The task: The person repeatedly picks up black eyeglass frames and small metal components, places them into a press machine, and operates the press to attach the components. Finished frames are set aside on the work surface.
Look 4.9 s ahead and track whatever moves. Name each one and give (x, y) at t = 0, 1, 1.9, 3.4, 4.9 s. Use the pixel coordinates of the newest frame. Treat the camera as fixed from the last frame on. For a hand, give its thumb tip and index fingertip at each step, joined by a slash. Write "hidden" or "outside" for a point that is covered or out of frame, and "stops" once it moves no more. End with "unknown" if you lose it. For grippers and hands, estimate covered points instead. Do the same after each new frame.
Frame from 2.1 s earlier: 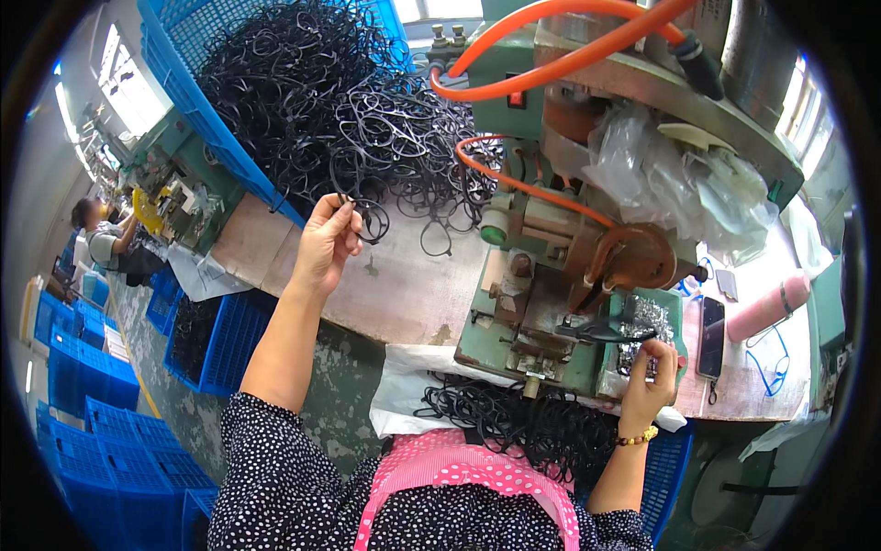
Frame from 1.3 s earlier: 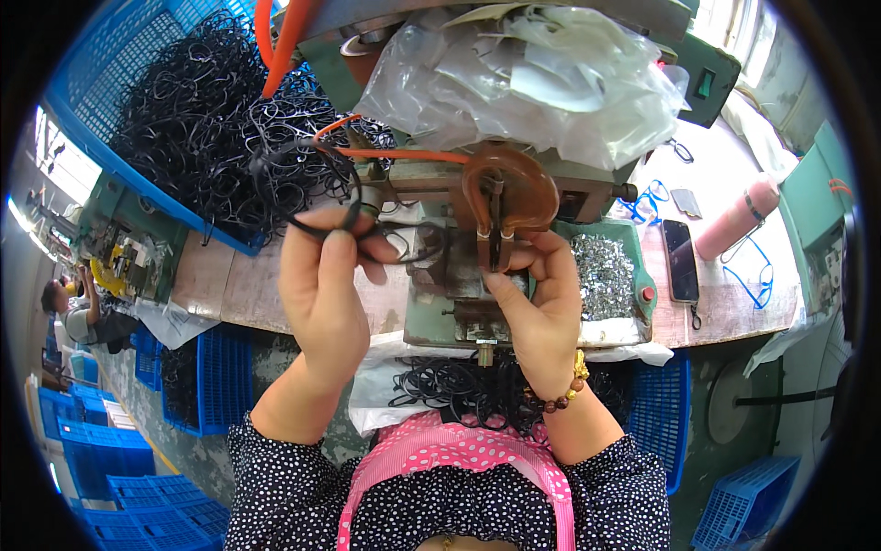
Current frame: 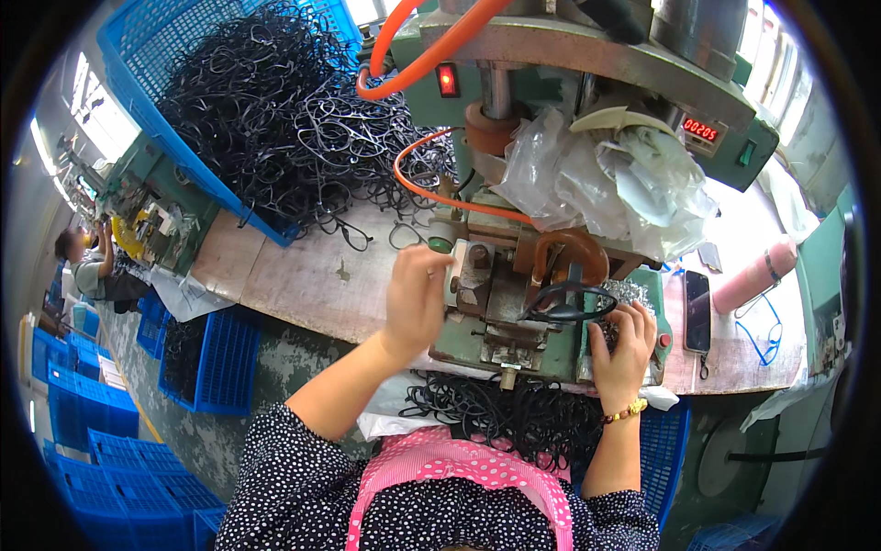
black eyeglass frame: (409, 234) (376, 322) (423, 235) (567, 303) hidden
black eyeglass frame: (343, 230) (343, 230) hidden (330, 227) (409, 218)
left hand: (447, 277)/(449, 260) (375, 322)/(376, 329) (417, 254)/(429, 234) (338, 240)/(329, 233) (409, 246)/(425, 227)
right hand: (606, 327)/(613, 324) (624, 332)/(622, 325) (530, 309)/(558, 266) (619, 324)/(624, 324) (550, 312)/(566, 292)

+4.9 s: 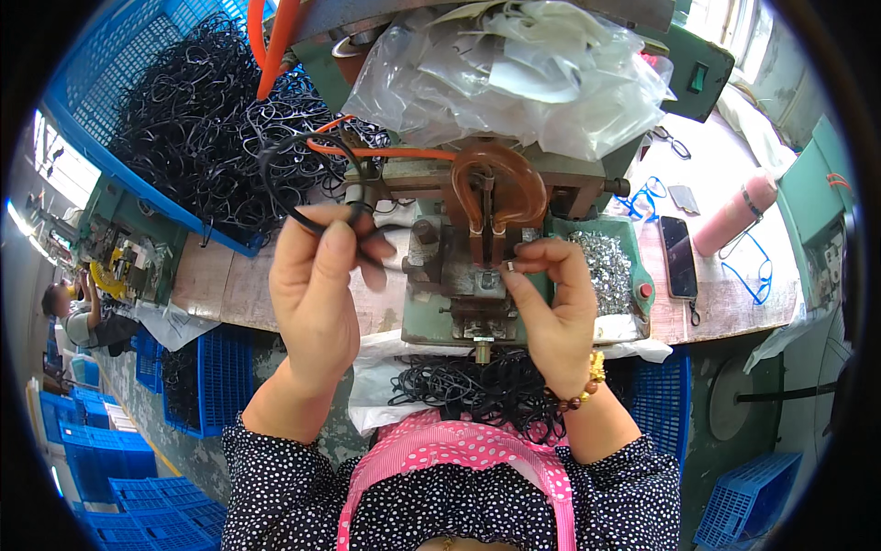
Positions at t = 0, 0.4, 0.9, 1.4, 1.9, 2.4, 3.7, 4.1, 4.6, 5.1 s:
black eyeglass frame: (347, 207) (357, 210) (492, 250) (472, 301) (495, 275) (533, 273) (511, 262) hidden hidden hidden
black eyeglass frame: hidden hidden (330, 233) (330, 233) (330, 233) (330, 233) (340, 266) (406, 256) (358, 229) (388, 250)
left hand: (338, 234)/(354, 213) (339, 228)/(351, 207) (473, 282)/(472, 262) (455, 306)/(468, 291) (483, 300)/(481, 276) (485, 303)/(482, 281) (338, 280)/(342, 264) (391, 286)/(401, 254) (371, 255)/(375, 228) (392, 277)/(398, 252)
right hand: (510, 279)/(523, 255) (489, 278)/(516, 231) (584, 275)/(592, 247) (652, 289)/(660, 274) (649, 282)/(656, 267) (584, 276)/(590, 277) (602, 284)/(598, 274) (560, 273)/(557, 260) (485, 275)/(510, 227) (486, 278)/(509, 231)

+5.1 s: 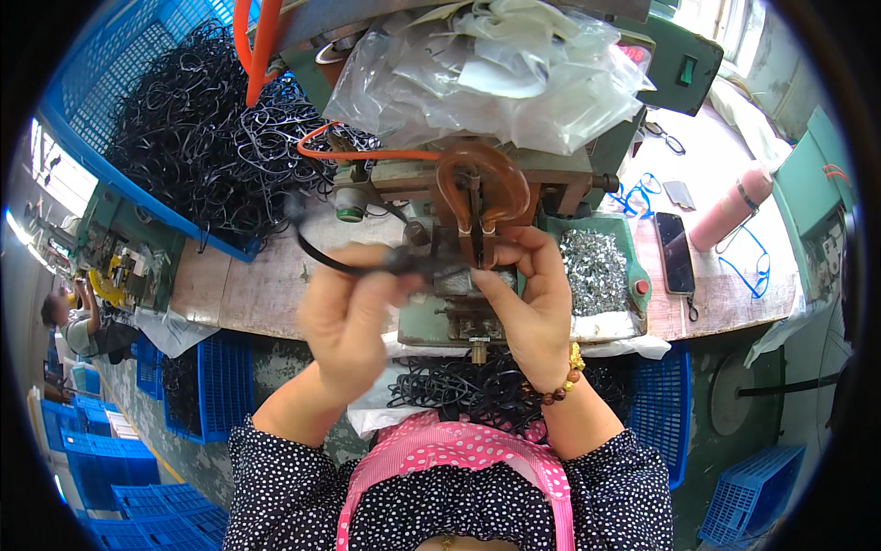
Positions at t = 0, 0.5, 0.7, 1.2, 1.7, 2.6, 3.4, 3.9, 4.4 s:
black eyeglass frame: (379, 252) (501, 265) (495, 274) (516, 270) (516, 270) (516, 270) hidden hidden hidden
black eyeglass frame: hidden hidden hidden hidden hidden (333, 267) (432, 282) (471, 269) (507, 275)
left hand: (384, 278)/(389, 254) (473, 293)/(479, 272) (476, 303)/(480, 277) (347, 259)/(341, 241) (193, 230)/(195, 237) (320, 261)/(341, 267) (428, 303)/(440, 281) (454, 289)/(466, 275) (487, 299)/(483, 273)
right hand: (479, 278)/(501, 231) (624, 276)/(637, 250) (618, 286)/(621, 269) (587, 279)/(591, 277) (605, 282)/(608, 274) (593, 284)/(590, 281) (498, 277)/(513, 229) (637, 281)/(651, 260) (575, 292)/(583, 286)

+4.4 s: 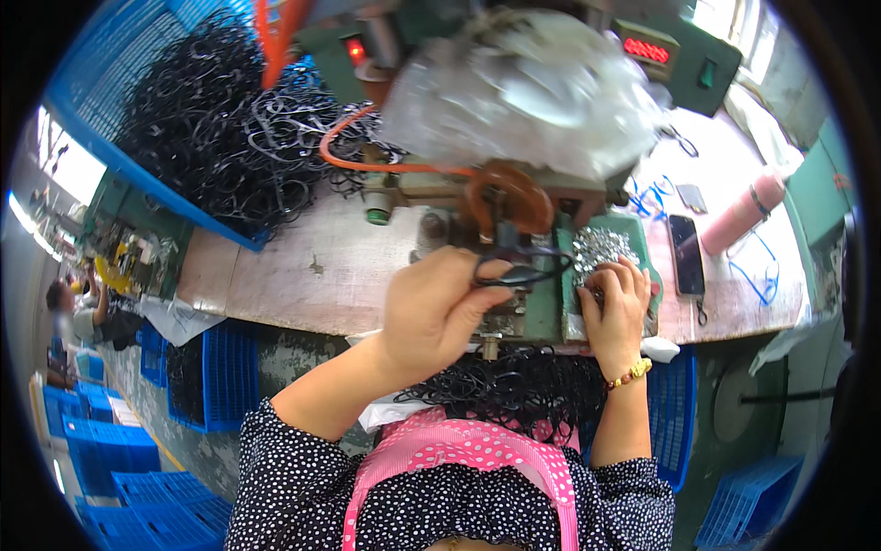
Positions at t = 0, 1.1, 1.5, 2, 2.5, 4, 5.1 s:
black eyeglass frame: (523, 270) (542, 260) (542, 260) hidden hidden hidden hidden
black eyeglass frame: hidden (281, 230) (371, 287) (341, 233) (364, 209) (526, 271) (556, 265)
black eyeglass frame: hidden (350, 201) (350, 201) (350, 201) (350, 201) (350, 201) (328, 258)
left hand: (503, 293)/(499, 267) (255, 222)/(266, 238) (366, 273)/(363, 282) (324, 246)/(340, 230) (353, 220)/(364, 206) (505, 295)/(502, 265) (305, 273)/(294, 256)
right hand: (587, 291)/(595, 285) (608, 283)/(607, 275) (605, 289)/(603, 280) (543, 274)/(543, 266) (498, 276)/(521, 240) (588, 282)/(593, 276) (607, 287)/(602, 278)

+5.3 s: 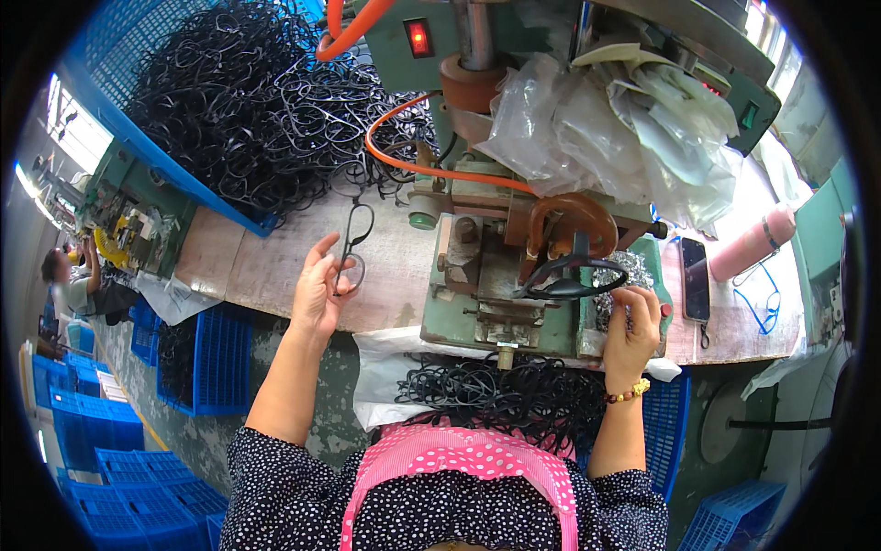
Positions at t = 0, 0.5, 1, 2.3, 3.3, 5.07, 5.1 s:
black eyeglass frame: (354, 247) (356, 236) (394, 213) (530, 275) (559, 275) hidden hidden
left hand: (336, 260)/(335, 236) (350, 249)/(362, 237) (368, 228)/(384, 202) (522, 303)/(523, 282) (377, 222)/(368, 206) (338, 233)/(373, 227) (340, 233)/(377, 223)
right hand: (620, 305)/(616, 294) (621, 304)/(618, 294) (536, 288)/(553, 256) (646, 298)/(660, 275) (621, 296)/(627, 300) (581, 292)/(585, 278) (579, 291)/(584, 277)

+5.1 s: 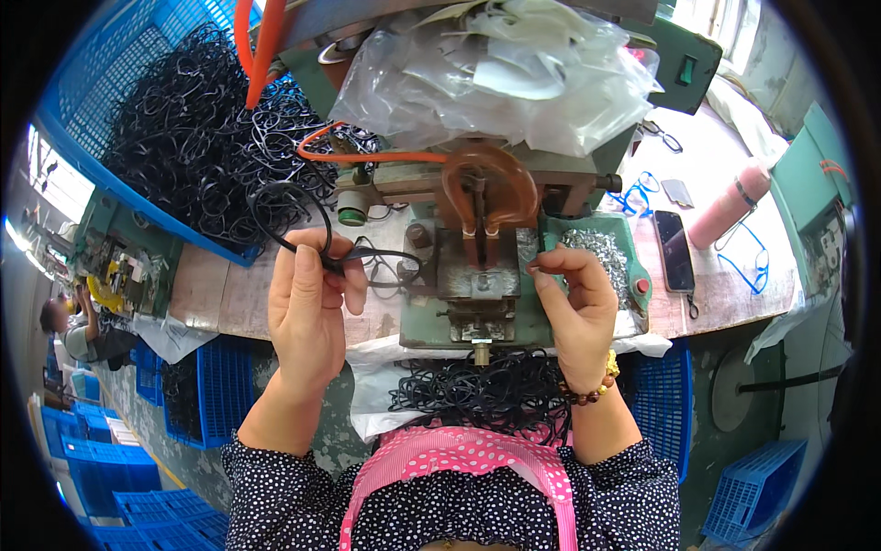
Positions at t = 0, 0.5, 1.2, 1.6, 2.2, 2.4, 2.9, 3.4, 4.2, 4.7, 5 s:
black eyeglass frame: (332, 245) (366, 310) (377, 402) (379, 449) (395, 494) (402, 512) (392, 507) (348, 455) (329, 402) (354, 409) (353, 426)
black eyeglass frame: hidden hidden hidden hidden hidden hidden hidden hidden (436, 430) (435, 405) (512, 401)
pile of black eyeglass frames: (482, 393) (482, 393) (482, 393) (482, 393) (465, 420) (494, 423) hidden hidden hidden hidden hidden
white plastic sheet: (383, 388) (383, 388) (383, 388) (461, 397) (424, 458) (413, 486) (431, 466) (477, 408) (478, 378) (454, 380) (480, 390)
left hand: (297, 254)/(330, 241) (344, 325)/(362, 306) (377, 421)/(389, 417) (377, 444)/(365, 454) (392, 489)/(388, 484) (394, 501)/(389, 500) (382, 498)/(381, 497) (349, 449)/(349, 444) (339, 395)/(335, 403) (356, 410)/(355, 415) (359, 419)/(352, 415)
right hand: (541, 279)/(543, 264) (581, 253)/(582, 243) (542, 322)/(540, 316) (604, 379)/(603, 372) (428, 437)/(418, 420) (388, 419)/(384, 408) (477, 430)/(491, 406) (582, 413)/(585, 409) (583, 457)/(580, 446) (476, 412)/(474, 418) (552, 397)/(554, 383)

